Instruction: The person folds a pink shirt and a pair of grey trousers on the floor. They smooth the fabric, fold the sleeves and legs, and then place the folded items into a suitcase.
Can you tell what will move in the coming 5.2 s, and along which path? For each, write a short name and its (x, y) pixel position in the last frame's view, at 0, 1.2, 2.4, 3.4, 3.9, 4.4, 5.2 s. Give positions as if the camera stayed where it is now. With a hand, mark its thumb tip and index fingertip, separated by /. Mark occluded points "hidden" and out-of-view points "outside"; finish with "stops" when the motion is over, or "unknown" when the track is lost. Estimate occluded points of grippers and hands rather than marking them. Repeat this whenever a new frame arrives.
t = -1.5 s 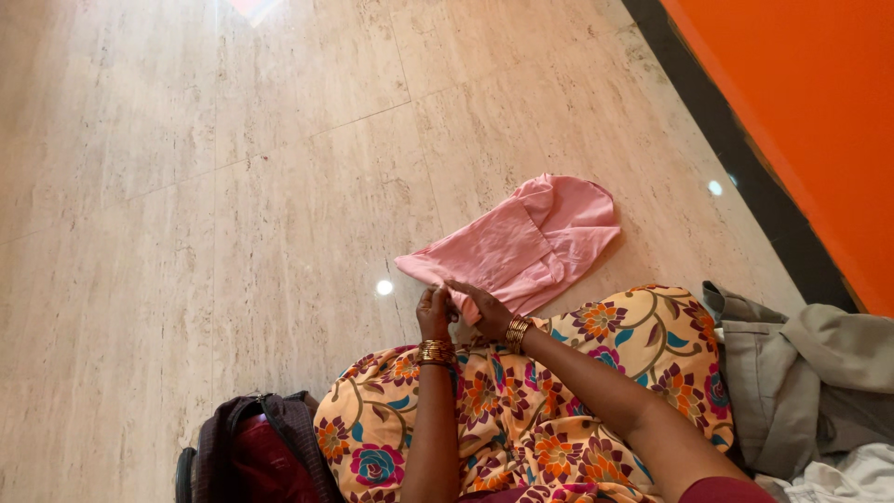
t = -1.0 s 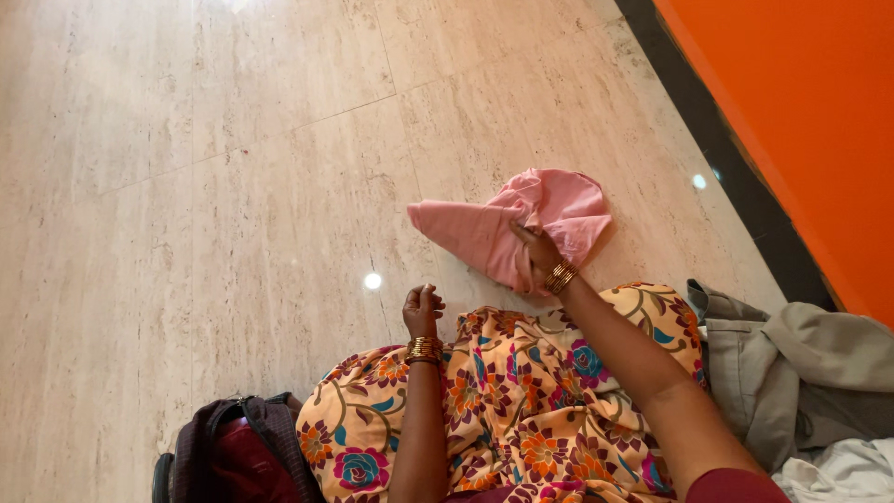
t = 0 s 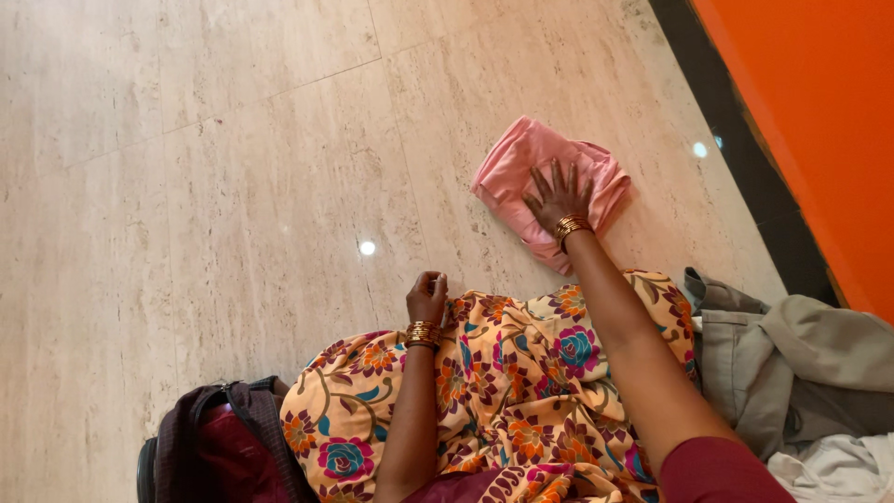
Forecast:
pink shirt: (549, 191) (504, 223) (509, 223) (508, 226) (508, 227) (512, 229) (504, 222)
left hand: (442, 275)/(441, 278) (466, 270)/(461, 272) (467, 276)/(464, 276) (504, 272)/(478, 235) (508, 271)/(464, 229) (509, 278)/(458, 229) (487, 251)/(470, 259)
right hand: (522, 192)/(534, 160) (563, 218)/(559, 218) (576, 199)/(574, 197) (501, 234)/(508, 198) (509, 211)/(518, 180) (503, 212)/(503, 185) (531, 201)/(563, 169)

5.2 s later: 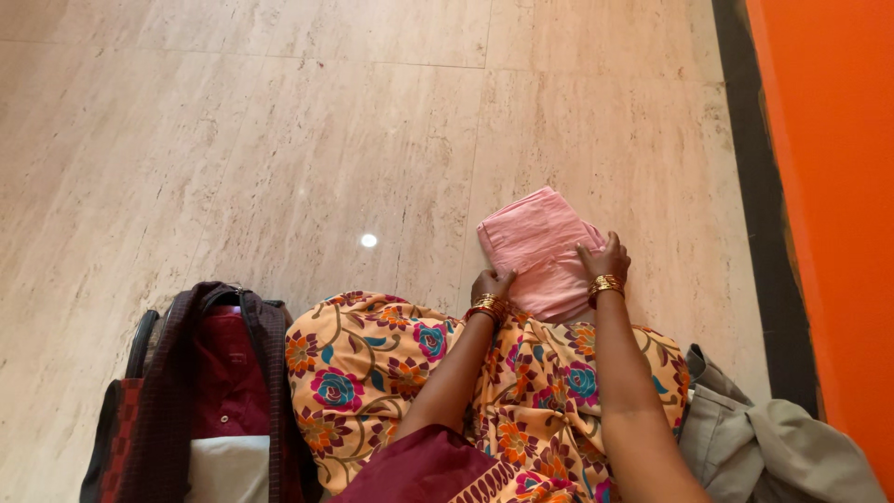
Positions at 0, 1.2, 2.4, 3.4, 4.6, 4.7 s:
pink shirt: (541, 253) (538, 264) (510, 266) (454, 289) (481, 307) (471, 323)
left hand: (516, 272)/(495, 275) (516, 275)/(504, 273) (481, 274)/(474, 273) (466, 275)/(505, 277) (435, 294)/(465, 282) (411, 302)/(441, 291)
right hand: (573, 244)/(612, 228) (571, 256)/(588, 272) (549, 261)/(539, 249) (519, 303)/(511, 280) (531, 317)/(523, 297) (523, 327)/(517, 304)

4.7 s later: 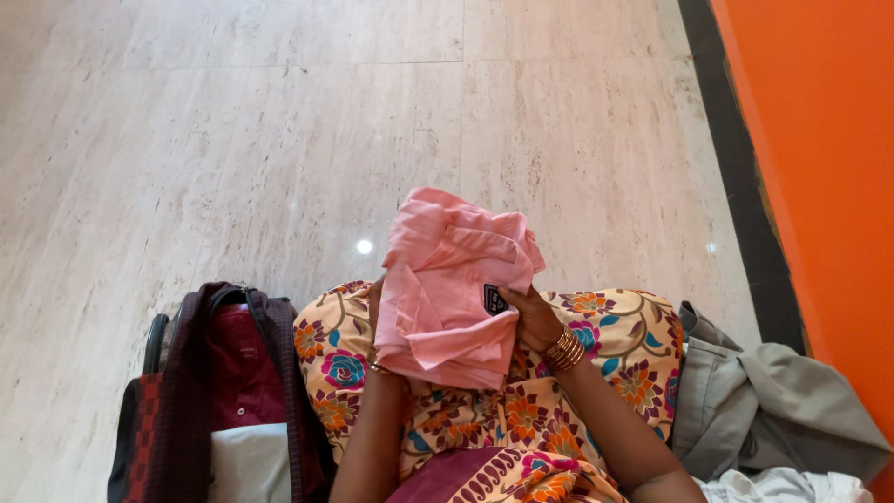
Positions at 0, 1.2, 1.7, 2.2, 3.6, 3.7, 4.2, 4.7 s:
pink shirt: (454, 289) (312, 384) (266, 370) (274, 385) (244, 378) (247, 378) (263, 355) (259, 358)
left hand: (396, 269)/(424, 260) (244, 393)/(262, 378) (213, 417)/(218, 402) (237, 426)/(246, 431) (191, 353)/(193, 347) (201, 343)/(207, 336) (232, 326)/(214, 332) (249, 322)/(206, 330)
right hand: (504, 291)/(497, 271) (337, 337)/(320, 321) (271, 332)/(254, 318) (254, 334)/(236, 338) (227, 333)/(207, 325) (224, 330)/(209, 324) (254, 279)/(258, 276) (266, 301)/(266, 298)

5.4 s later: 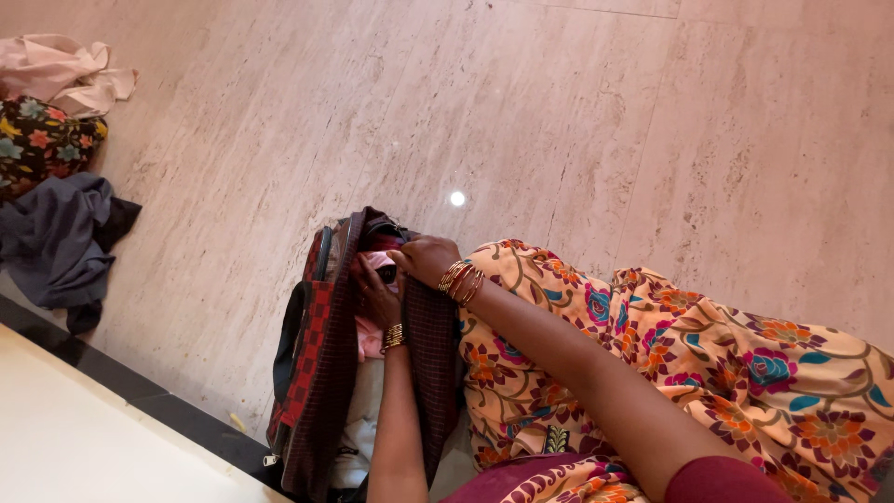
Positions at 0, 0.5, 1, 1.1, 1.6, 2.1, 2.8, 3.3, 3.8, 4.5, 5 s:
pink shirt: (374, 300) (372, 303) (376, 304) (376, 307) (375, 297) (376, 304) (410, 324) stops
left hand: (402, 264)/(358, 252) (394, 247)/(370, 228) (393, 244)/(371, 230) (392, 243)/(371, 230) (388, 244)/(372, 231) (381, 243)/(370, 235) (590, 250)/(589, 240) (664, 326)/(654, 310) (663, 326)/(652, 310) (662, 324)/(648, 310) (658, 322)/(643, 308)
right hand: (389, 253)/(406, 257) (390, 254)/(407, 259) (388, 256)/(400, 260) (388, 256)/(402, 260) (384, 251)/(393, 251) (455, 279)/(458, 271) (695, 347)/(690, 337) outside outside outside outside

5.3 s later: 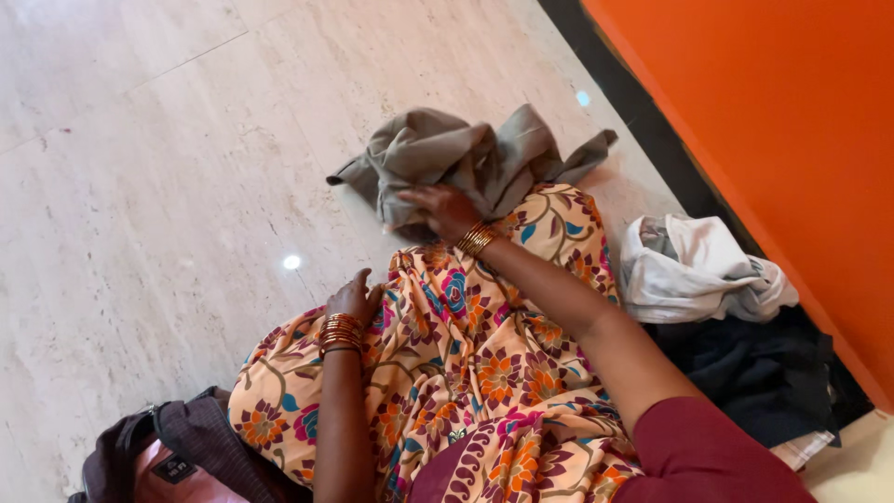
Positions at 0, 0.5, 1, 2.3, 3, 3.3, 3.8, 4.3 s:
grey trousers: (454, 165) (380, 215) (372, 212) (386, 214) (371, 219) (365, 207) (362, 219) (344, 228)
left hand: (381, 286)/(366, 272) (373, 285)/(352, 278) (357, 279)/(349, 280) (317, 273)/(323, 273) (262, 297)/(262, 303) (310, 280)/(313, 285) (231, 305)/(245, 308) (160, 346)/(178, 336)
right hand: (418, 206)/(399, 193) (363, 269)/(342, 240) (426, 177)/(421, 164) (414, 235)/(406, 205) (532, 137)/(561, 120) (439, 214)/(434, 178) (424, 263)/(414, 235) (449, 263)/(434, 245)

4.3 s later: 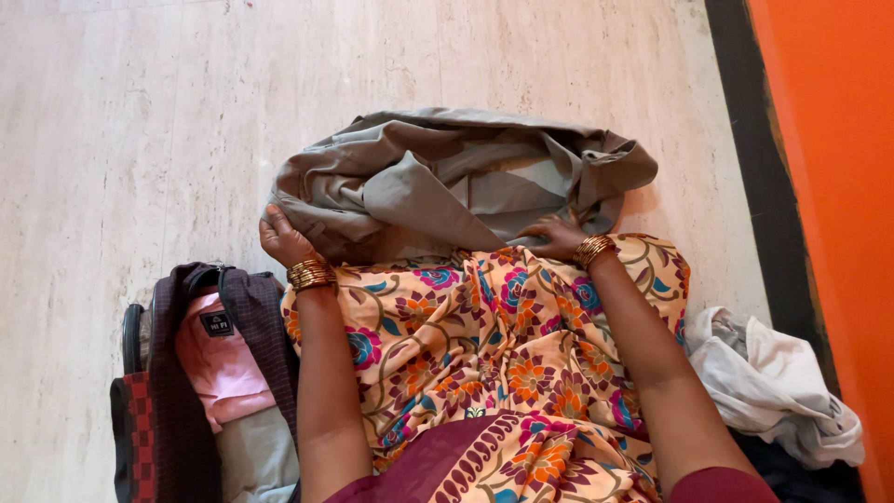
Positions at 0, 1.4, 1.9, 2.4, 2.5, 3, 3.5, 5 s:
grey trousers: (458, 182) (484, 172) (509, 163) (509, 167) (517, 172) (507, 168) (512, 181) (495, 139)
left hand: (267, 208)/(283, 207) (305, 219)/(308, 197) (329, 210)/(333, 203) (323, 209)/(317, 201) (323, 203)/(302, 194) (351, 268)/(331, 219) (319, 269)/(309, 238) (257, 110)/(234, 104)
right hand: (527, 256)/(518, 235) (640, 151)/(685, 122) (757, 186)/(745, 186) (737, 188)/(759, 211) (722, 182)/(769, 206) (668, 219)/(672, 183) (697, 198)/(698, 175) (702, 61)/(706, 52)

